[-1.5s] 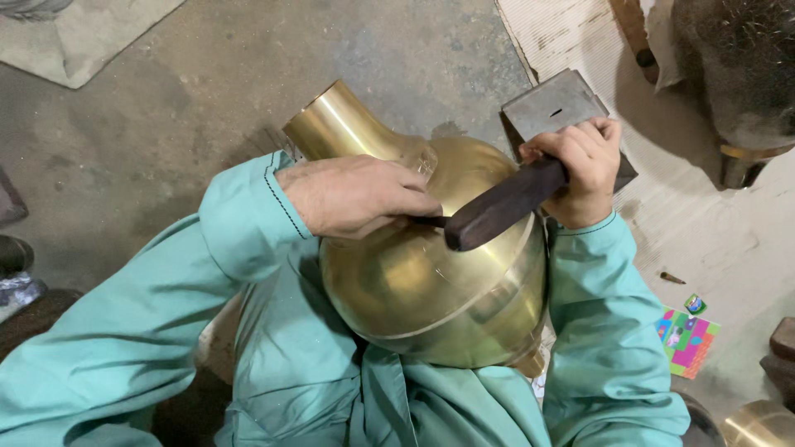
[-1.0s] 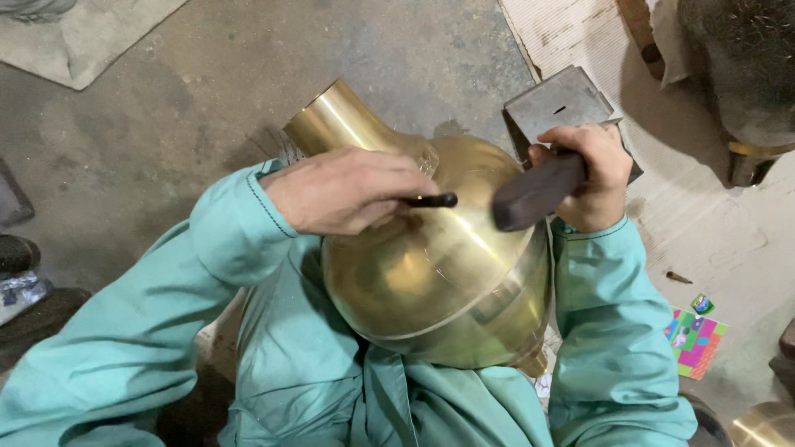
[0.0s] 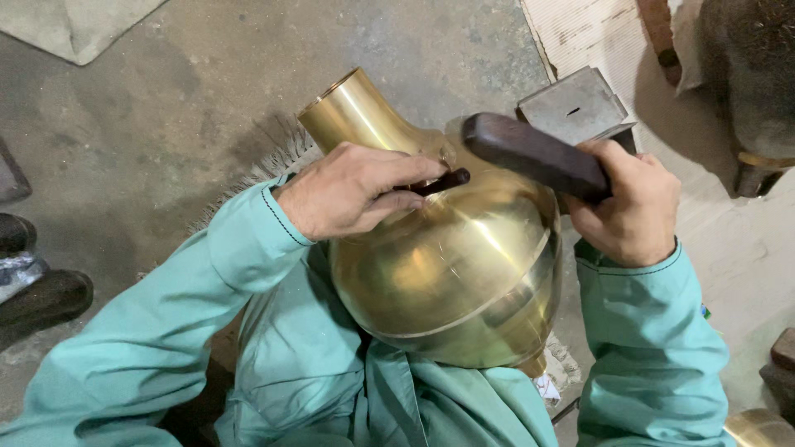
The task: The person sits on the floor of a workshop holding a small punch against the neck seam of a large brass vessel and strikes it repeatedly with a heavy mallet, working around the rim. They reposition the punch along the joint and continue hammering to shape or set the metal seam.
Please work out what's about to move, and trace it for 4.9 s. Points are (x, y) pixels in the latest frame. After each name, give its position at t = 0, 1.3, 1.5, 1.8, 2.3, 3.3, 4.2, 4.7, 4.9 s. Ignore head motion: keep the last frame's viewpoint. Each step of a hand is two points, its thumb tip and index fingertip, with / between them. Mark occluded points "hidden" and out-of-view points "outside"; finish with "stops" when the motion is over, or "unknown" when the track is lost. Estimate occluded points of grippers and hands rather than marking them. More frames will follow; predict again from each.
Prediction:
small dark metal punch: (441, 184) (403, 180) (379, 179) (375, 179) (392, 176) (423, 237) (436, 252) stops
dark wooden bar mallet: (559, 164) (575, 187) (548, 172) (535, 112) (506, 126) (556, 219) (568, 253) (564, 248) (549, 243)
left hand: (422, 208)/(443, 168) (390, 208)/(407, 167) (380, 202)/(384, 167) (378, 200)/(375, 167) (387, 208)/(391, 168) (402, 249)/(437, 224) (414, 253)/(446, 247) (406, 245)/(447, 242) (405, 245)/(447, 236)
right hand: (563, 185)/(576, 161) (554, 195)/(565, 175) (558, 188)/(562, 160) (527, 160)/(547, 126) (533, 145)/(536, 119) (534, 200)/(543, 191) (546, 224)/(555, 215) (551, 212)/(563, 207) (552, 211)/(562, 208)

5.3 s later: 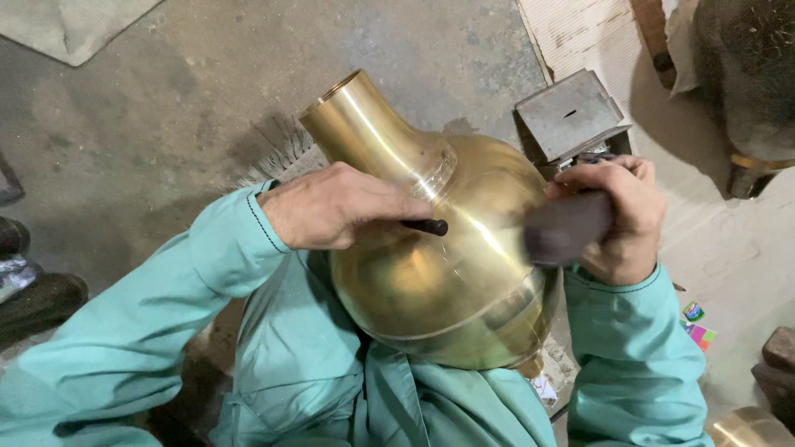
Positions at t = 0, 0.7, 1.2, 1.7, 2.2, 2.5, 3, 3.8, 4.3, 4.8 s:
small dark metal punch: (422, 225) (398, 180) (439, 197) (436, 201) (422, 193) (418, 195) (410, 180) (388, 163) (439, 166) (455, 199)
dark wooden bar mallet: (578, 223) (586, 184) (580, 185) (578, 192) (621, 178) (548, 175) (606, 145) (539, 120) (577, 152) (652, 191)
left hand: (376, 228)/(436, 204) (388, 206)/(411, 168) (409, 214)/(453, 189) (397, 204)/(448, 182) (394, 209)/(436, 177) (399, 210)/(428, 177) (391, 200)/(416, 165) (382, 187)/(392, 162) (416, 191)/(448, 149) (404, 206)/(470, 184)
right hand: (553, 187)/(566, 178) (579, 194)/(586, 166) (574, 196)/(584, 174) (562, 183)/(578, 168) (573, 198)/(574, 169) (561, 176)/(567, 157) (554, 141)/(569, 129) (567, 128)/(560, 92) (589, 186)/(594, 145) (585, 186)/(606, 172)

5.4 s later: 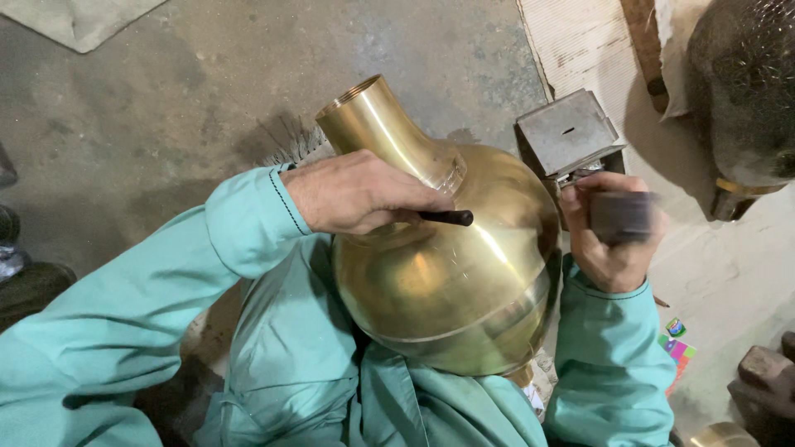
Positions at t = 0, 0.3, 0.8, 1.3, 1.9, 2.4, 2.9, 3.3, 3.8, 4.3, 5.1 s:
small dark metal punch: (445, 217) (442, 219) (444, 218) (441, 218) (441, 218) (436, 220) (414, 187) (395, 155) (352, 153) (277, 159) (305, 142)
dark wooden bar mallet: (619, 217) (623, 218) (576, 220) (637, 227) (589, 210) (565, 216) (585, 167) (587, 72) (488, 68) (515, 177) (527, 161)
large plain brass vessel: (442, 247) (442, 247) (442, 247) (442, 247) (442, 247) (442, 247) (442, 247) (442, 247) (442, 247) (455, 210) (454, 215)
left hand: (417, 221)/(455, 208) (418, 230)/(457, 214) (416, 227)/(459, 211) (406, 230)/(456, 212) (410, 234)/(455, 214) (412, 232)/(452, 205) (402, 207)/(424, 175) (392, 175)/(396, 152) (375, 165)/(364, 140) (311, 148)/(291, 128) (336, 126)/(319, 99)
right hand: (566, 190)/(583, 181) (564, 191)/(580, 186) (564, 197)/(581, 188) (567, 194)/(581, 186) (580, 211)/(584, 189) (576, 189)/(588, 187) (589, 157)/(590, 130) (590, 78)/(583, 44) (489, 63)/(488, 48) (527, 181)/(547, 157) (534, 167)/(563, 141)

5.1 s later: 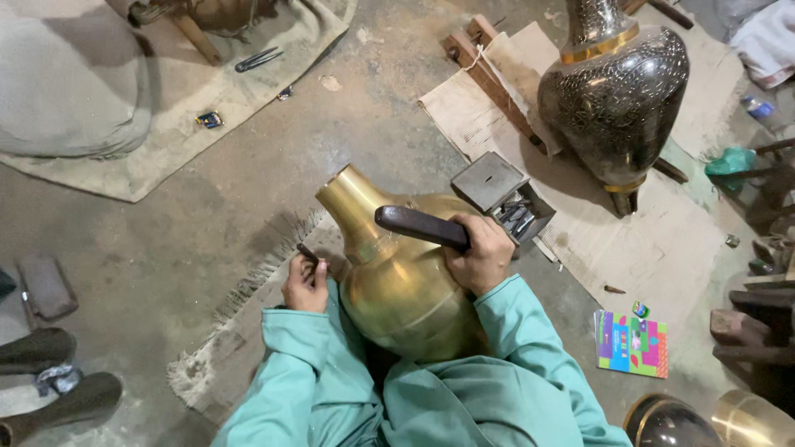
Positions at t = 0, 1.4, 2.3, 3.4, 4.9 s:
small dark metal punch: (309, 256) (297, 260) (297, 258) (291, 260) (359, 242)
dark wooden bar mallet: (440, 232) (441, 221) (437, 216) (441, 209) (403, 169)
large plain brass vessel: (409, 273) (411, 274) (414, 269) (411, 272) (400, 256)
left hand: (326, 242)/(314, 229) (316, 244)/(301, 237) (316, 244)/(298, 231) (311, 249)/(294, 239) (372, 246)/(367, 239)
right hand: (446, 235)/(453, 217) (437, 223)/(449, 204) (438, 218)/(450, 198) (442, 215)/(454, 197) (405, 169)/(403, 155)

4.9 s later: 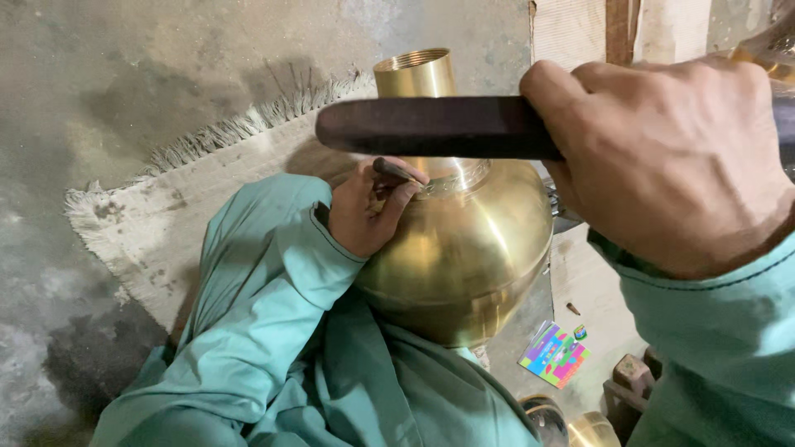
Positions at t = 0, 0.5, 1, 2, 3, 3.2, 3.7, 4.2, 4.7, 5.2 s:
small dark metal punch: (397, 171) (404, 164) (408, 162) (417, 152) (447, 173) (454, 178) (470, 199) (467, 222) (415, 152) (427, 160)
dark wooden bar mallet: (547, 128) (535, 117) (535, 88) (518, 103) (562, 170) (558, 177) (569, 208) (584, 257) (625, 188) (569, 151)
left hand: (410, 185)/(410, 173) (413, 183)/(410, 166) (415, 179)/(410, 156) (420, 177)/(423, 155) (438, 191)/(465, 161) (442, 194)/(475, 161) (444, 201)/(479, 191) (429, 194)/(471, 211) (417, 177)/(425, 152) (419, 180)/(429, 144)
right hand: (551, 131)/(563, 106) (528, 120)/(548, 98) (576, 115)/(596, 80) (538, 117)/(558, 88) (582, 183)/(589, 162) (575, 187)/(581, 167) (569, 186)/(575, 182) (588, 189)/(608, 200) (590, 230)/(639, 191) (562, 191)/(598, 159)

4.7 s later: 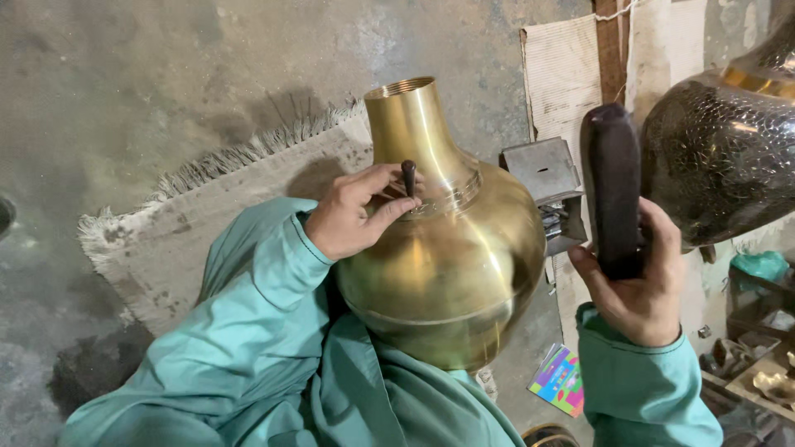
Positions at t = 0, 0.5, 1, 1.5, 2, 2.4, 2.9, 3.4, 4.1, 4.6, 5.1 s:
small dark metal punch: (409, 179) (421, 186) (396, 185) (390, 177) (433, 167) (464, 199) (438, 186) (309, 161) (321, 169) (323, 175) (326, 177)
dark wooden bar mallet: (616, 211) (555, 176) (458, 151) (493, 159) (575, 163) (566, 240) (561, 244) (536, 297) (568, 307) (576, 312) (573, 311)
large plain brass vessel: (437, 248) (437, 248) (437, 248) (437, 248) (437, 248) (437, 248) (437, 248) (445, 241) (454, 248) (462, 254) (467, 255)
left hand: (411, 202)/(418, 179) (414, 206)/(422, 171) (404, 206)/(402, 188) (401, 191)/(400, 181) (423, 196)/(431, 160) (442, 214)/(481, 189) (426, 196)/(454, 171) (337, 162)/(320, 133) (355, 161)/(344, 132) (363, 164)/(347, 131) (366, 164)/(349, 133)
right hand: (583, 253)/(631, 214) (550, 215)/(584, 183) (497, 171)/(516, 140) (496, 144)/(502, 138) (542, 203)/(568, 195) (566, 257)/(586, 237) (561, 262)/(583, 246) (485, 318)/(497, 311) (517, 298)/(525, 295) (532, 294)/(541, 291) (532, 295)/(541, 290)

